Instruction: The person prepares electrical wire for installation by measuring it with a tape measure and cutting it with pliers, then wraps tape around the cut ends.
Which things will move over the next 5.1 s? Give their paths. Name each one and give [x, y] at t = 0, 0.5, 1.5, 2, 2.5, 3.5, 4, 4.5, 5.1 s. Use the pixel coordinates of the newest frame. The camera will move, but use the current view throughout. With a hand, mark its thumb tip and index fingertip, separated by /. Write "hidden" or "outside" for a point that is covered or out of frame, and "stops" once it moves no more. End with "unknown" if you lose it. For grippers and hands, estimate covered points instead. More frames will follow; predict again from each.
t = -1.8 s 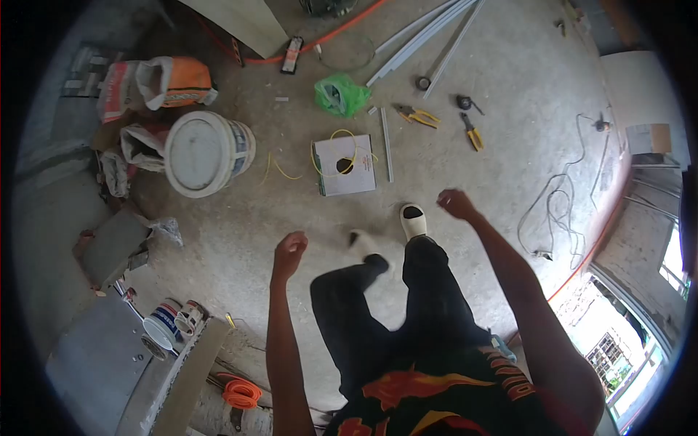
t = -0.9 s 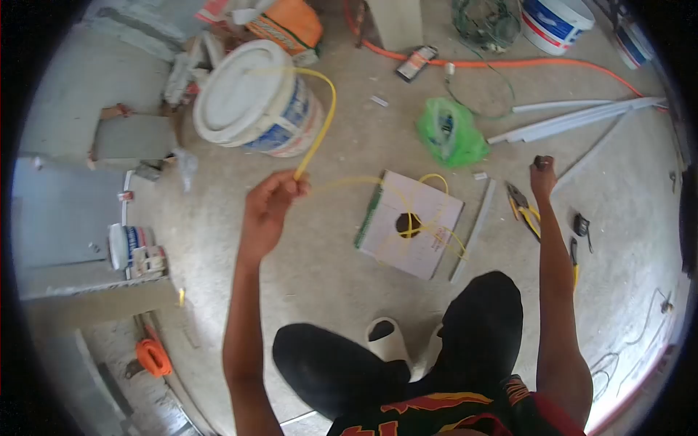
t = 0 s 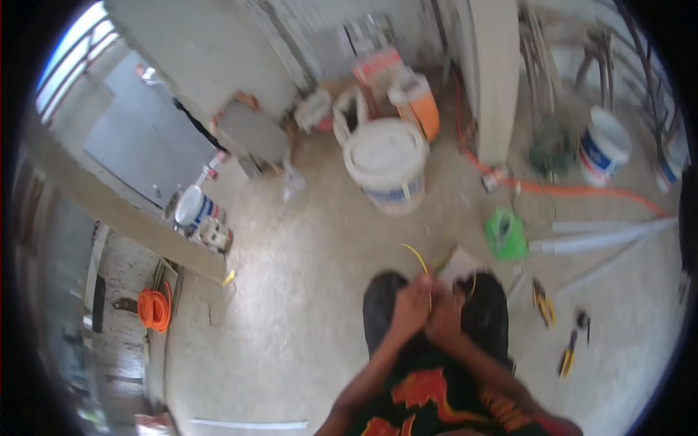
yellow electrical wire: [424, 270] [433, 296] hidden hidden hidden [436, 316] [439, 318] [437, 312] [448, 317]
black electrical tape roll: hidden hidden hidden hidden hidden [466, 309] [453, 323] [447, 325] [435, 320]
left hand: [426, 282]/[431, 278] [440, 300]/[444, 304] unknown
right hand: [423, 305]/[429, 286] [447, 292]/[438, 285] unknown

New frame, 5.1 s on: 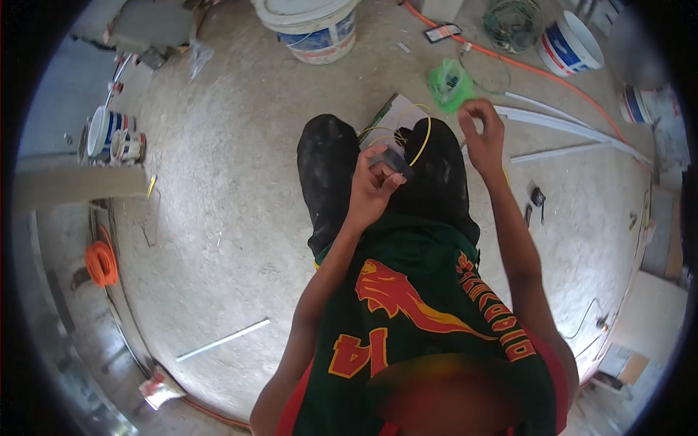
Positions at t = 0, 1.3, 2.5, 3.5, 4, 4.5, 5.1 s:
yellow electrical wire: [414, 156] [411, 152] [404, 137] [406, 137] [412, 147] [399, 140] [390, 137]
black electrical tape roll: [393, 163] [417, 175] [409, 160] [454, 178] [493, 175] [464, 170] [436, 177]
left hand: [403, 176]/[386, 151] [405, 158]/[405, 152] [405, 142]/[402, 140] [425, 162]/[423, 155] [409, 154]/[429, 168] [399, 163]/[400, 154] [404, 170]/[406, 164]
right hand: [454, 120]/[460, 114] [407, 190]/[414, 165] [401, 178]/[407, 149] [453, 202]/[445, 168] [480, 171]/[489, 164] [452, 170]/[465, 164] [442, 190]/[438, 181]

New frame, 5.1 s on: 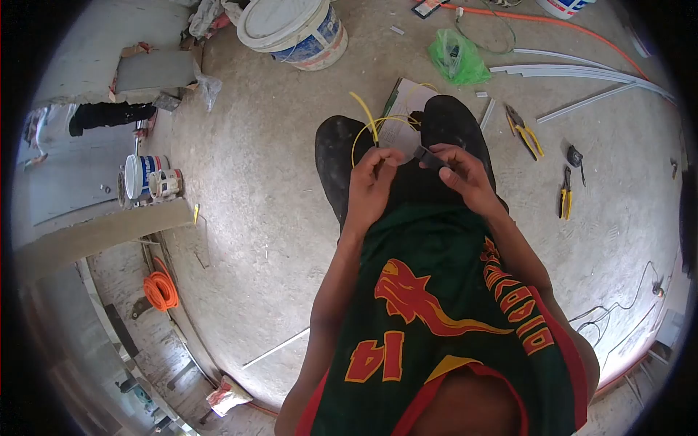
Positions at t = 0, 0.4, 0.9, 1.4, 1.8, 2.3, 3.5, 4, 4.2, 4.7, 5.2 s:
yellow electrical wire: [373, 131] [385, 129] [402, 137] [398, 141] [396, 141] [393, 130] [417, 145] [411, 145] [413, 134] [423, 134] hidden
black electrical tape roll: [432, 160] [432, 166] [423, 135] [416, 152] [411, 162] [416, 159] [427, 164] [408, 138] [407, 151] [443, 200] [485, 267]
left hand: [395, 161]/[397, 154] [405, 162]/[400, 156] [410, 171]/[412, 165] [393, 160]/[387, 145] [399, 162]/[394, 145] [397, 158]/[405, 144] [406, 166]/[405, 147] [414, 177]/[415, 174] [389, 156]/[392, 146] [394, 138]/[394, 135] [386, 121]/[386, 126]
right hand: [440, 174]/[436, 164] [431, 186]/[435, 167] [432, 148]/[424, 141] [427, 155]/[427, 139] [426, 166]/[428, 161] [430, 161]/[435, 157] [423, 177]/[414, 148] [420, 155]/[422, 130] [411, 155]/[401, 131] [400, 156]/[397, 141] [446, 214]/[425, 195]

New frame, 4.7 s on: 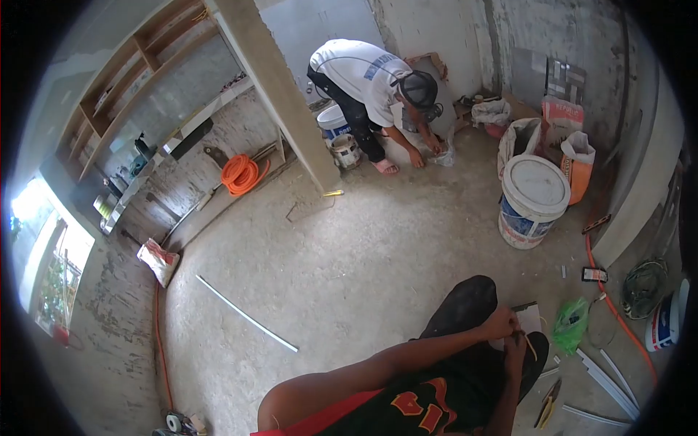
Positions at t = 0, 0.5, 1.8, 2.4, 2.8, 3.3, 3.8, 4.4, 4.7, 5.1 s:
yellow electrical wire: [528, 340] hidden [524, 314] [534, 329] [529, 327] [530, 333] [528, 320] [507, 312] [501, 319] [498, 327]
black electrical tape roll: [506, 379] [493, 427] hidden hidden hidden hidden hidden hidden hidden hidden
left hand: [516, 326]/[516, 325] [516, 314]/[512, 316] [518, 321]/[520, 329] [520, 344]/[521, 344] [514, 338]/[515, 337] [503, 334]/[503, 336] [507, 338]/[512, 333] [501, 301]/[505, 298] [497, 296]/[500, 287] [501, 304]/[503, 291]
right hand: [508, 338]/[512, 329] [509, 383]/[509, 365] [514, 415]/[516, 422] [535, 332]/[529, 334] [528, 332]/[525, 334] [521, 333]/[521, 336] [528, 327]/[524, 333] [491, 329]/[484, 333] [496, 328]/[491, 331] [491, 333]/[492, 332]

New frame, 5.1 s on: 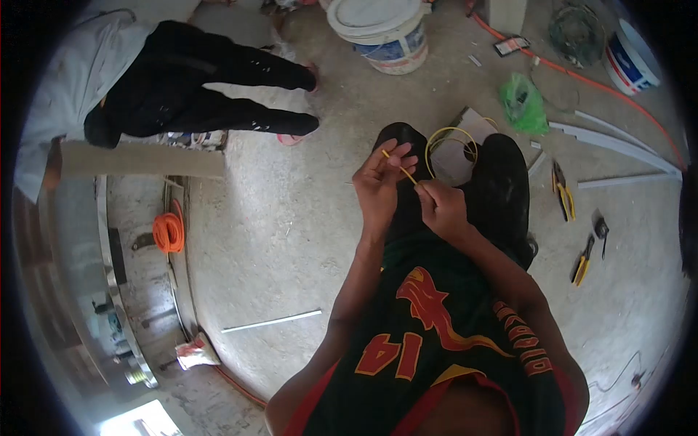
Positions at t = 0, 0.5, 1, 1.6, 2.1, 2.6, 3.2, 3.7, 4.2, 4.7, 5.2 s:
yellow electrical wire: [420, 180] [461, 145] [444, 151] [422, 157] [421, 146] [429, 133] [428, 145] [418, 159] [408, 172] [399, 184] [393, 193]
black tape measure with green blade: [601, 228] [601, 228] [601, 228] [601, 228] [601, 228] [601, 228] hidden hidden hidden [413, 210] [406, 207]
left hand: [397, 156]/[391, 139] [400, 154]/[393, 137] [408, 156]/[415, 149] [340, 160]/[351, 156] [359, 162]/[366, 148] [394, 169]/[401, 159] [401, 163]/[409, 157] unknown
right hand: [419, 190]/[419, 188] [435, 196]/[440, 182] [548, 226]/[550, 226] [493, 183]/[498, 166] [532, 246]/[539, 247] [580, 228]/[595, 223] [593, 228]/[600, 221] unknown

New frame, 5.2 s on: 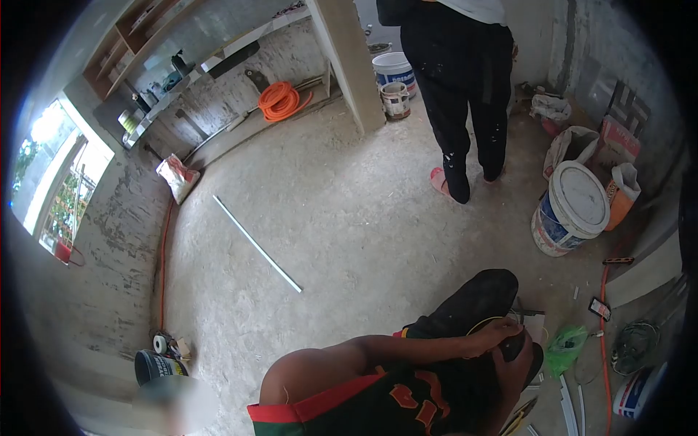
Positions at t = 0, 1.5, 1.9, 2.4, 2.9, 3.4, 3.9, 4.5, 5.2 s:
yellow electrical wire: [489, 320] [548, 319] [533, 302] [538, 303] [553, 299] [483, 267] [460, 243] [432, 273] [467, 296]
black tape measure with green blade: [511, 346] [534, 374] [526, 364] [518, 350] [530, 336] [540, 323] [533, 311] [494, 290] [515, 293]
left hand: [520, 327]/[520, 328] [537, 313]/[543, 297] [522, 291]/[526, 288] [517, 283]/[527, 291] [518, 248]/[525, 262] [347, 82]/[340, 88] [266, 72]/[260, 75] [293, 213]/[293, 219] [496, 283]/[495, 284]
right hand: [496, 349]/[525, 330] [503, 374]/[513, 356] [506, 362]/[510, 347] [488, 345]/[491, 331] [487, 332]/[500, 303] [519, 321]/[517, 323] [526, 310]/[523, 317] [519, 305]/[515, 303] [497, 292]/[494, 295]

